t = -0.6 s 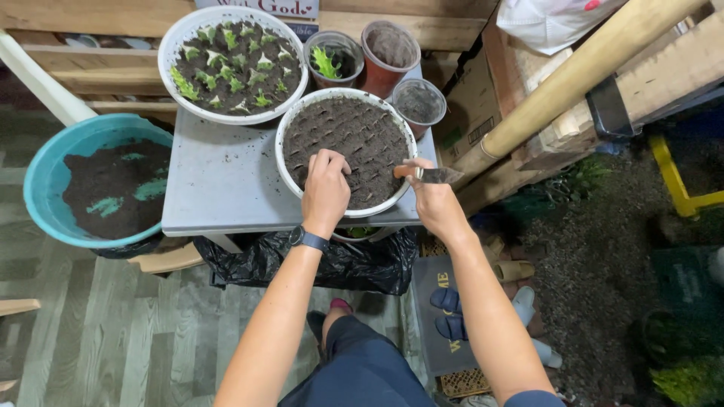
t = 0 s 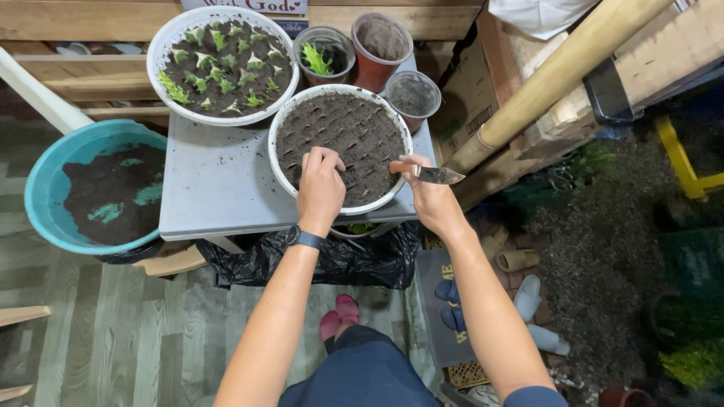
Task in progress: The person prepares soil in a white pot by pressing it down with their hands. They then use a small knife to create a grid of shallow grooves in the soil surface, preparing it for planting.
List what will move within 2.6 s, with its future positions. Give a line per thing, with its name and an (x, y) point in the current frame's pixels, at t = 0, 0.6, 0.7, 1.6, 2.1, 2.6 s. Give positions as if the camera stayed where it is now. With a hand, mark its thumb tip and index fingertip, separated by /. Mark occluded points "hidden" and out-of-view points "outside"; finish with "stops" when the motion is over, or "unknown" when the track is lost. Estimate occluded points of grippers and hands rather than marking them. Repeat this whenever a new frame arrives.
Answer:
small knife with orange-brown handle: (425, 173) (421, 159) (423, 156) (415, 150) (412, 155) (415, 146)
left hand: (333, 169)/(340, 171) (335, 169)/(341, 172) (335, 169)/(341, 172) (337, 170)/(343, 174) (337, 172)/(343, 174) (330, 185)/(338, 180)
right hand: (407, 172)/(403, 159) (408, 164)/(404, 159) (409, 162)/(406, 156) (400, 159)/(398, 156) (402, 160)/(398, 155) (397, 155)/(394, 148)

